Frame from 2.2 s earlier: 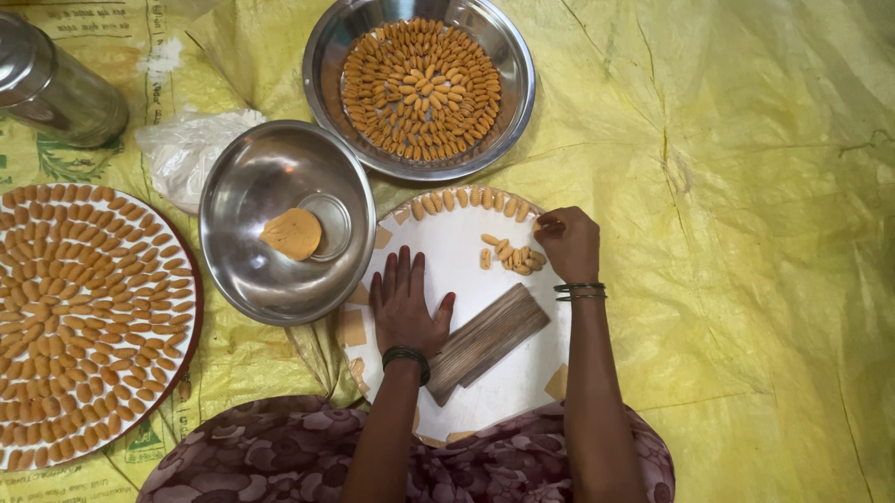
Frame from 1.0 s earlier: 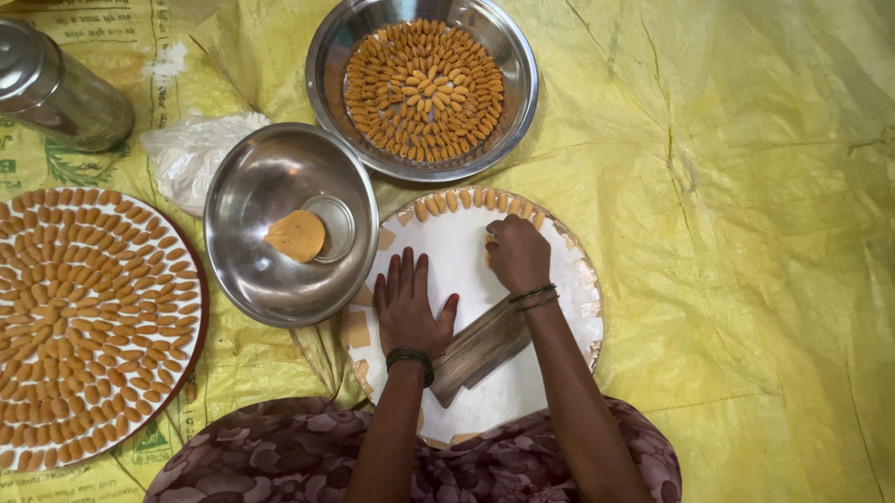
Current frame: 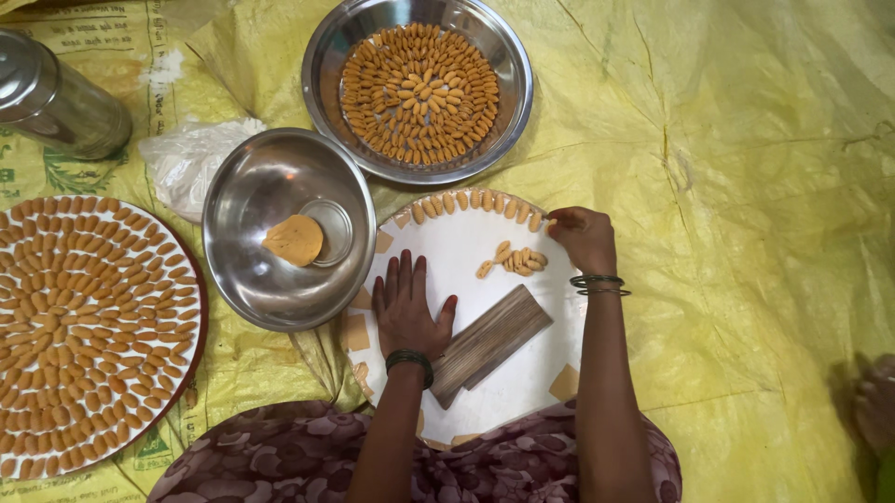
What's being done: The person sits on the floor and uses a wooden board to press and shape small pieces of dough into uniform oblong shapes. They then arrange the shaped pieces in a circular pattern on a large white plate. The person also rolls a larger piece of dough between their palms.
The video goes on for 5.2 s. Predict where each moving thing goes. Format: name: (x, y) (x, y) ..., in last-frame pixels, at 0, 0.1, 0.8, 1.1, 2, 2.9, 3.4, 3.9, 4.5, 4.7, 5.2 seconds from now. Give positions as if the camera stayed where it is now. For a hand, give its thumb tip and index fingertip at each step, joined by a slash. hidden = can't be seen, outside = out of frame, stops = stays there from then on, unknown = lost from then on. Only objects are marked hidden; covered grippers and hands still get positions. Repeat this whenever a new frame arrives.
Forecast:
oblong dough piece: (550, 222) (544, 227) (554, 233) (553, 230) (577, 218) (550, 224) stops
oblong dough piece: hidden hidden hidden hidden hidden hidden hidden (505, 244) (557, 231) stops
left hand: (450, 298)/(418, 257) (450, 298)/(418, 257) (455, 301)/(423, 261) (456, 303)/(425, 261) (490, 284)/(459, 241) (455, 292)/(425, 252) (454, 289)/(424, 248) stops
right hand: (551, 228)/(553, 215) (551, 227)/(552, 218) (558, 231)/(559, 225) (563, 227)/(564, 219) (587, 278)/(585, 265) (539, 237)/(552, 214) (541, 263)/(543, 252) (502, 253)/(504, 240) (564, 235)/(565, 225) (560, 231)/(559, 222) (558, 229)/(561, 216)

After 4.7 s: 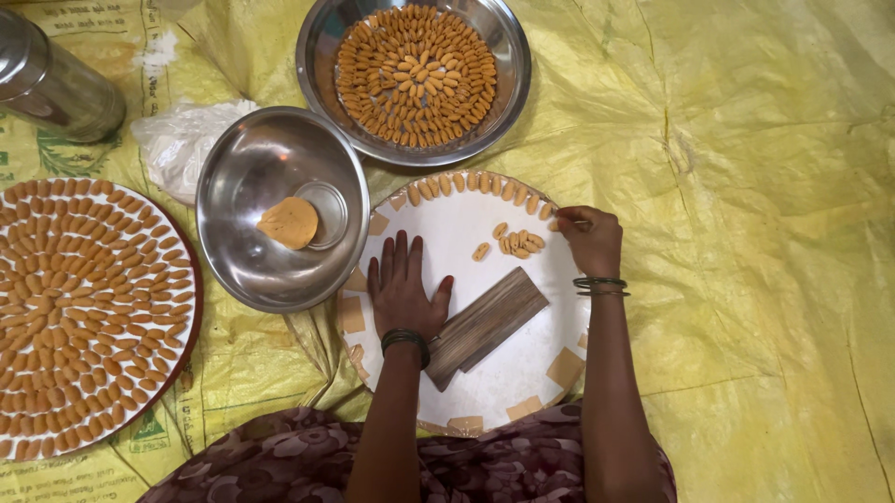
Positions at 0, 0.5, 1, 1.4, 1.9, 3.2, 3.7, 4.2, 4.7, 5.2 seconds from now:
oblong dough piece: hidden hidden hidden hidden hidden (501, 224) (567, 227) stops
right hand: (561, 221)/(560, 213) (558, 219)/(562, 206) (553, 228)/(561, 221) (563, 219)/(566, 210) (565, 221)/(566, 211) (506, 231)/(502, 217) (569, 234)/(571, 219) (569, 229)/(573, 220) (570, 221)/(572, 211) (475, 262)/(478, 256)

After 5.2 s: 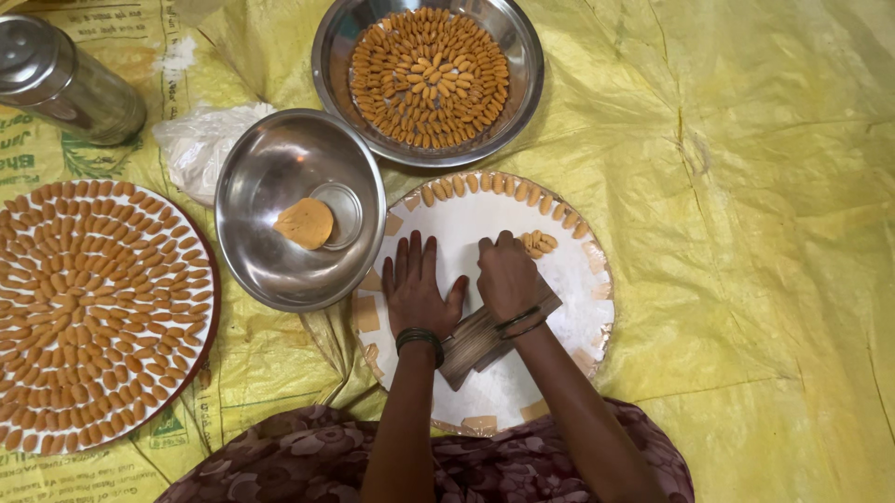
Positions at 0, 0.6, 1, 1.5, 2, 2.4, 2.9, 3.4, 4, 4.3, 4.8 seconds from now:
oblong dough piece: (487, 251) (515, 224) (589, 236) (586, 241) (593, 231) stops
oblong dough piece: hidden hidden hidden hidden hidden (525, 241) (522, 241) (435, 199) (432, 198) (433, 199) (435, 191)
left hand: (462, 277)/(428, 237) (456, 279)/(425, 240) (454, 277)/(423, 238) (456, 277)/(424, 238) (463, 277)/(432, 235) (479, 275)/(446, 234) (492, 274)/(459, 234) (502, 275)/(470, 233) stops
right hand: (485, 262)/(488, 257) (525, 238)/(518, 221) (597, 241)/(594, 229) (594, 240)/(592, 229) (529, 252)/(525, 234) (538, 249)/(529, 235) (541, 246)/(533, 233) (468, 200)/(463, 194) (461, 203)/(459, 201) (471, 202)/(463, 194) (470, 202)/(455, 196)

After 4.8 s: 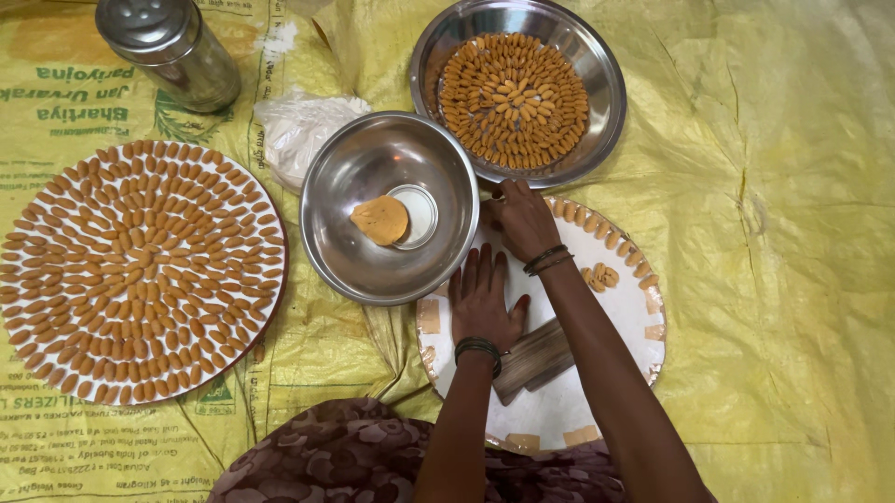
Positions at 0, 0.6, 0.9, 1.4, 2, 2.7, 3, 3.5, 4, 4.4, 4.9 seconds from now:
oblong dough piece: hidden hidden hidden (578, 275) (492, 240) (485, 231) (485, 226) (485, 221) stops
left hand: (523, 297)/(498, 252) (518, 297)/(493, 251) (506, 296)/(481, 251) (501, 290)/(476, 246) (505, 298)/(484, 244) (524, 301)/(478, 248) (530, 300)/(480, 249) (528, 299)/(479, 246) (506, 281)/(476, 245) (477, 257)/(457, 228) (464, 223)/(456, 203)
right hand: (502, 221)/(489, 212) (557, 242)/(556, 223) (599, 275)/(599, 264) (558, 279)/(564, 266) (495, 242)/(491, 231) (490, 238)/(493, 227) (489, 233)/(495, 226) (482, 223)/(490, 216) (522, 295)/(526, 281) (514, 290)/(518, 281) (516, 294)/(519, 288)

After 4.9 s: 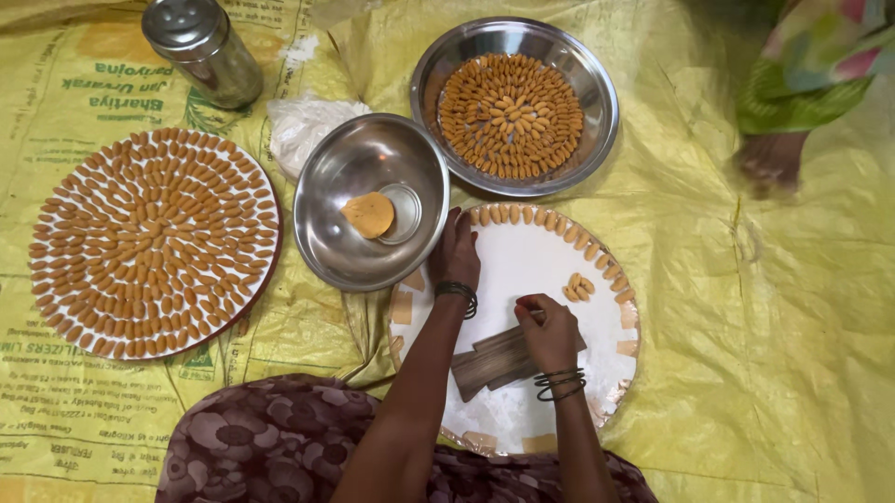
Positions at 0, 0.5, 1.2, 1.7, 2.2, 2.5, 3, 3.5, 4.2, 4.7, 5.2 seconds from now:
oblong dough piece: hidden hidden hidden hidden (580, 291) (600, 289) (620, 309) stops
oblong dough piece: hidden hidden hidden hidden hidden hidden hidden hidden (572, 294) (630, 316) (614, 322)
left hand: (473, 234)/(466, 214) (461, 239)/(454, 228) (470, 231)/(458, 219) (479, 277)/(457, 236) (485, 292)/(471, 255) (479, 292)/(465, 256) (471, 293)/(458, 259) stops
right hand: (517, 309)/(522, 303) (514, 304)/(519, 299) (526, 305)/(529, 300) (584, 284)/(593, 277) (566, 287)/(581, 281) (592, 288)/(599, 277) (618, 308)/(622, 299) (618, 307)/(618, 299) (555, 299)/(567, 287) (617, 320)/(619, 306) (613, 323)/(614, 315)

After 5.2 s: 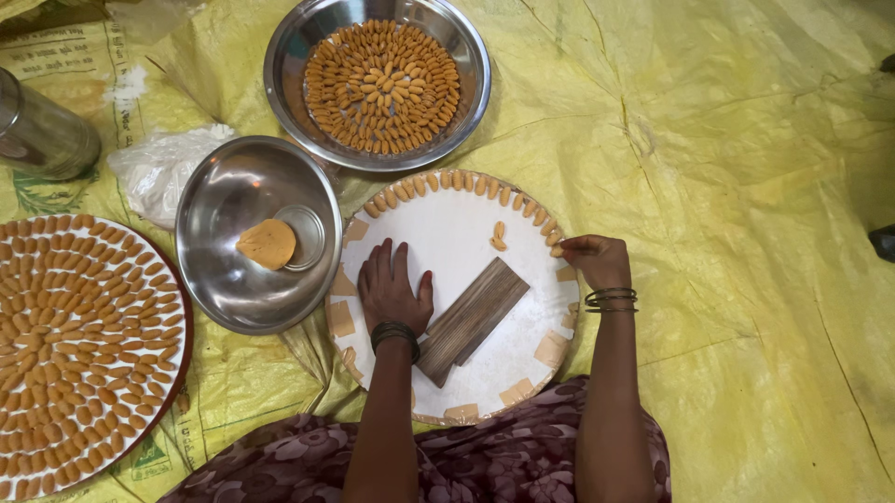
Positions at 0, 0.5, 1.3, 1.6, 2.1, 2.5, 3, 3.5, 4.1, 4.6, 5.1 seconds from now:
oblong dough piece: (499, 229) (499, 229) (528, 222) (565, 251) (567, 263) (572, 254) (582, 238) stops
oblong dough piece: (498, 243) (498, 243) (498, 243) (498, 243) (498, 243) (498, 243) (502, 230) (418, 224) (420, 228) (424, 225) hidden
left hand: (427, 274)/(401, 244) (429, 275)/(404, 244) (432, 274)/(407, 245) (429, 274)/(403, 244) (427, 273)/(402, 245) (431, 274)/(408, 245) (461, 272)/(443, 254) (477, 279)/(469, 272) (484, 281)/(474, 279) (481, 277)/(473, 276) (482, 274)/(472, 273)
right hand: (566, 252)/(565, 245) (564, 235)/(565, 227) (523, 224)/(528, 214) (576, 255)/(573, 247) (573, 263)/(574, 253) (530, 239)/(533, 231) (505, 235)/(510, 227) (431, 225)/(426, 221) (429, 242)/(425, 231) (436, 236)/(423, 211) (437, 230)/(428, 220)

